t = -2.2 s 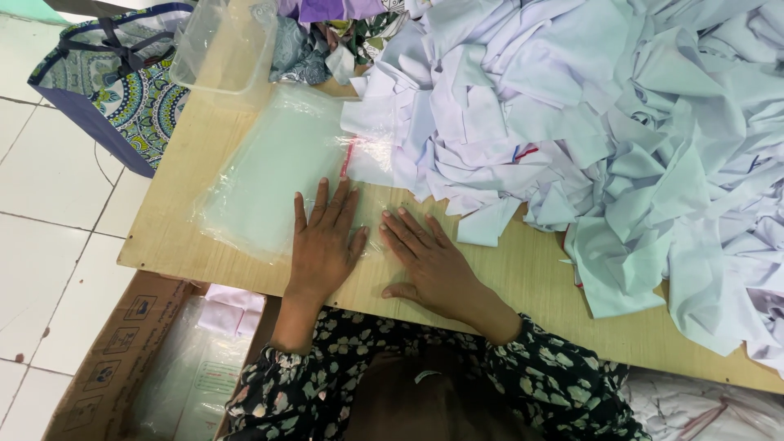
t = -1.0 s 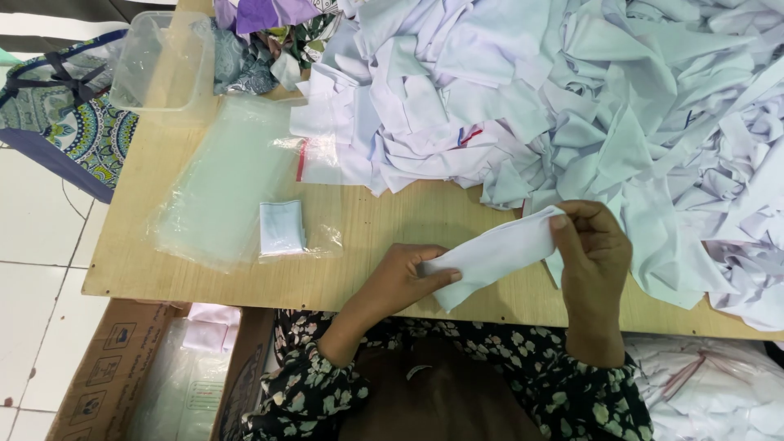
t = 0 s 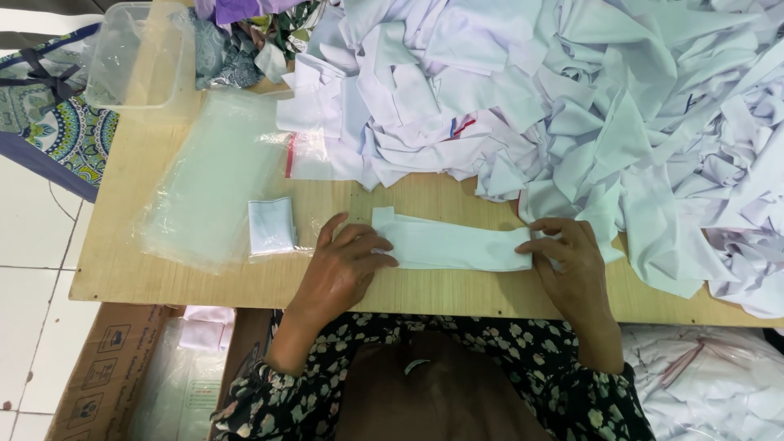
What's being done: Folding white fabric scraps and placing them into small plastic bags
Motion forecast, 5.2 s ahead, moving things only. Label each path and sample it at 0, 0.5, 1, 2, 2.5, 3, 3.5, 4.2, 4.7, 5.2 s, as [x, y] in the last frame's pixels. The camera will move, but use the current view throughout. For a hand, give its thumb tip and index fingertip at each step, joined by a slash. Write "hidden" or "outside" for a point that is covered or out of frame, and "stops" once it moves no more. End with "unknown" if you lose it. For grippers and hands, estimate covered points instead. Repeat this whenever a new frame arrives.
long white fabric strip: [453, 245] [476, 247] [442, 245] [463, 243] [453, 234] [473, 249] [485, 254] [493, 256] [409, 242] [383, 239]
left hand: [379, 261]/[390, 264] [406, 276]/[407, 255] [404, 246]/[396, 228] [385, 235]/[384, 226] [300, 227]/[299, 209] [313, 229]/[312, 210] [470, 260]/[474, 251] [484, 261]/[475, 267] [507, 293]/[496, 219] [453, 257]/[454, 219]
right hand: [537, 242]/[520, 249] [568, 250]/[549, 256] [465, 248]/[458, 229] [530, 249]/[540, 227] [593, 251]/[595, 235] [659, 303]/[629, 262] [655, 298]/[623, 261] [644, 289]/[625, 258] [521, 251]/[511, 238] [448, 262]/[454, 208]

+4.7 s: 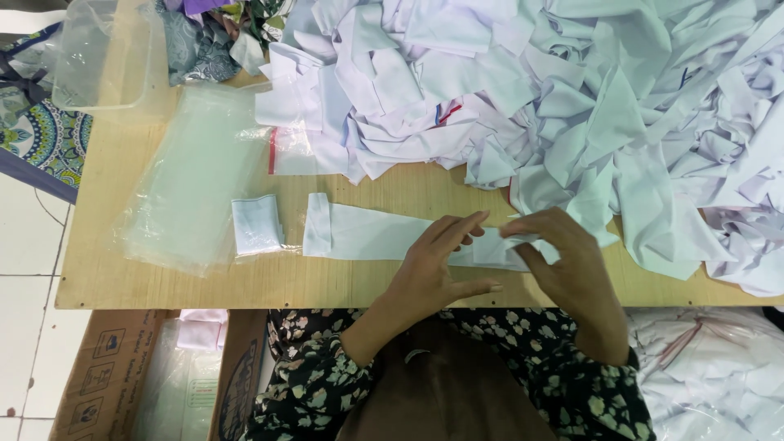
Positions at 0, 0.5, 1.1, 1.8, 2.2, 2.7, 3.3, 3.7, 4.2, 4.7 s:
long white fabric strip: [398, 236] [371, 235] [389, 236] [387, 236] [434, 243] [445, 238] [441, 248] [426, 246] [428, 245] [430, 254]
left hand: [499, 285]/[486, 210] [443, 250]/[443, 211] [330, 224]/[322, 194] [323, 227]/[312, 196] [380, 278]/[368, 234] [404, 271]/[412, 258] [427, 253]/[441, 236] [394, 259]/[402, 235] [407, 275]/[410, 263] [410, 276]/[410, 271]
right hand: [513, 241]/[503, 229] [439, 255]/[443, 199] [442, 253]/[437, 225] [449, 247]/[468, 248] [497, 201]/[503, 193] [479, 167]/[476, 163] [449, 202]/[448, 191] [423, 258]/[418, 247] [419, 279]/[421, 266] [440, 226]/[449, 213]

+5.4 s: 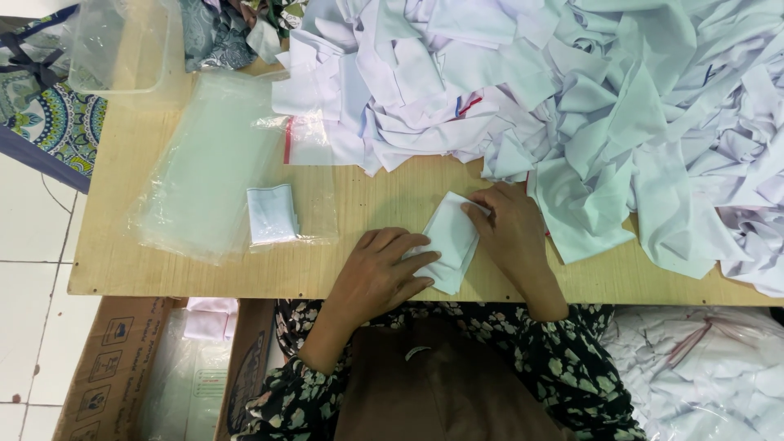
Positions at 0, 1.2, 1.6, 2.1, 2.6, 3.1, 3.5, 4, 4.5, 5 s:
long white fabric strip: [450, 241] [449, 249] [454, 247] [448, 252] [439, 255] [443, 255] [447, 250] [441, 241] [369, 202] [375, 183]
clear plastic bag with folded white fabric: [292, 191] [292, 191] [292, 191] [292, 191] [292, 191] [292, 191] [292, 191] [292, 191] [292, 191] [346, 211]
left hand: [433, 278]/[434, 258] [433, 241]/[448, 220] [436, 244]/[444, 243] [439, 245]/[440, 213] [433, 246]/[439, 247] [434, 266]/[436, 260] [444, 265]/[442, 244] [427, 246]/[430, 229] [343, 227]/[326, 213] [338, 280]/[339, 277]
right hand: [464, 204]/[471, 200] [459, 236]/[458, 231] [470, 225]/[475, 206] [458, 242]/[465, 231] [454, 258]/[452, 259] [454, 271]/[455, 259] [456, 248]/[459, 241] [446, 247]/[444, 226] [382, 204]/[379, 193] [385, 184]/[380, 164]

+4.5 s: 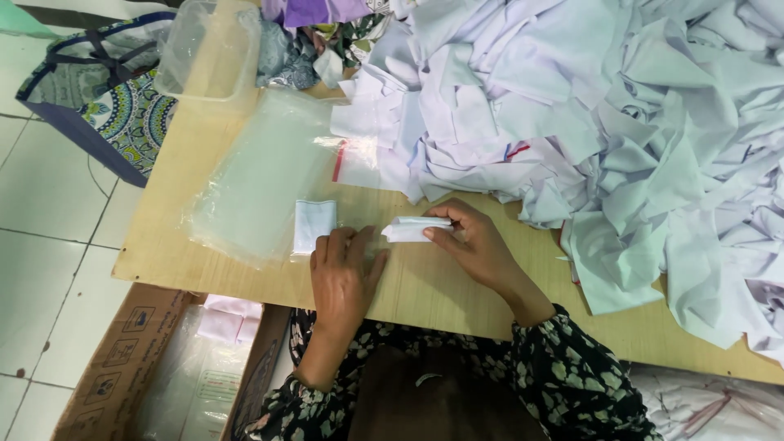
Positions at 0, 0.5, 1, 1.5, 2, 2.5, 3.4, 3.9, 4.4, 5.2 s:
long white fabric strip: [414, 229] [420, 211] [514, 284] [504, 258] [558, 263] [587, 280] [524, 288] [509, 294] [505, 298] [419, 288]
clear plastic bag with folded white fabric: [337, 202] [389, 234] [459, 254] [469, 255] [468, 259] [460, 252] [467, 256] [447, 260] [453, 262] [440, 274]
left hand: [383, 249]/[370, 233] [372, 299]/[376, 297] [390, 276]/[394, 278] [469, 284]/[466, 240] [454, 284]/[460, 245] [525, 295]/[517, 288] [526, 295]/[525, 292] [521, 322]/[513, 286] [499, 311]/[503, 281] [502, 344]/[516, 319]
right hand: [426, 233]/[424, 221] [430, 214]/[426, 194] [523, 292]/[522, 279] [511, 267]/[517, 255] [564, 273]/[567, 265] [592, 291]/[596, 283] [515, 292]/[521, 288] [512, 297]/[508, 298] [510, 302]/[504, 300] [471, 311]/[466, 306]

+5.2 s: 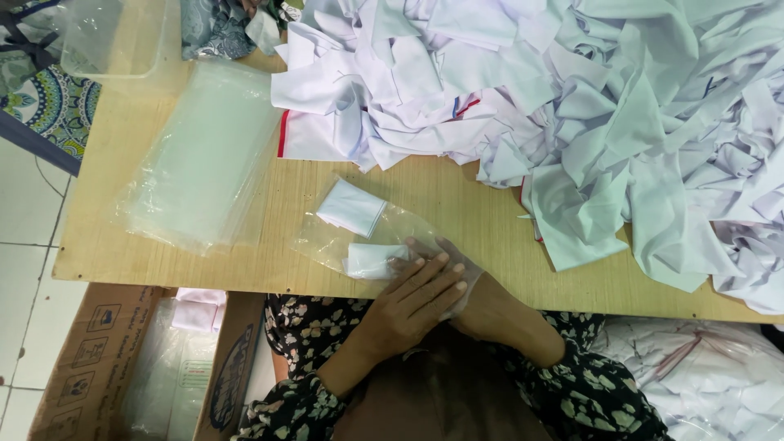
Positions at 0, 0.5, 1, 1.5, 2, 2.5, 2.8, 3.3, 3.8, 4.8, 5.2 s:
long white fabric strip: [377, 261] [345, 250] [319, 242] [304, 217] [287, 190] [276, 192] stops
clear plastic bag with folded white fabric: [387, 245] [373, 249] [355, 252] [346, 246] [306, 241] [295, 243] [283, 241] stops
crumpled white fabric scrap: hidden hidden hidden hidden hidden hidden hidden hidden hidden [500, 154] [454, 195]
left hand: [456, 311]/[469, 284] [403, 315]/[407, 278] [389, 313]/[376, 266] [362, 286]/[357, 255] [287, 237]/[293, 231] [323, 259]/[309, 223] [313, 267]/[303, 228] [307, 268]/[296, 223] [388, 269]/[392, 234] [436, 245]/[430, 201] [440, 203]/[422, 171]
right hand: [434, 280]/[429, 275] [417, 289]/[410, 283] [383, 284]/[374, 275] [419, 330]/[397, 317] [371, 250]/[356, 225] [311, 221]/[286, 189] [296, 226]/[266, 189] [299, 221]/[269, 184] [409, 110]/[432, 62] [539, 175]/[537, 156] [473, 198]/[469, 192]

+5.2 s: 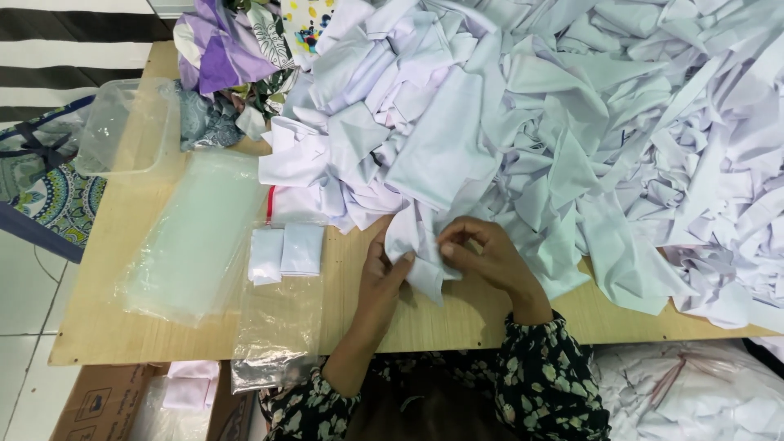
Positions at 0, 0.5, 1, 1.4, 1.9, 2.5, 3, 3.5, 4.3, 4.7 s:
crumpled white fabric scrap: [419, 247] [434, 241] [437, 238] [407, 177] [413, 234] [403, 230] [386, 236] stops
wide white fabric piece: [443, 145] [462, 142] [524, 254] [510, 291] [448, 317] [459, 305] [406, 294] [389, 282] [416, 344] [449, 383]
left hand: [412, 255]/[395, 228] [444, 279]/[411, 218] [443, 227]/[449, 204] [374, 189]/[362, 150] [419, 263]/[425, 225] [382, 253]/[377, 228] [370, 270]/[377, 250] [344, 278]/[357, 279] [462, 364]/[456, 351] [459, 419]/[463, 385]
right hand: [439, 248]/[436, 243] [461, 203]/[460, 200] [580, 236]/[570, 235] [503, 251]/[502, 241] [422, 274]/[418, 270] [452, 282]/[450, 276] [447, 292]/[447, 282] [485, 252]/[480, 250] [471, 352]/[480, 350] [512, 393]/[509, 375]

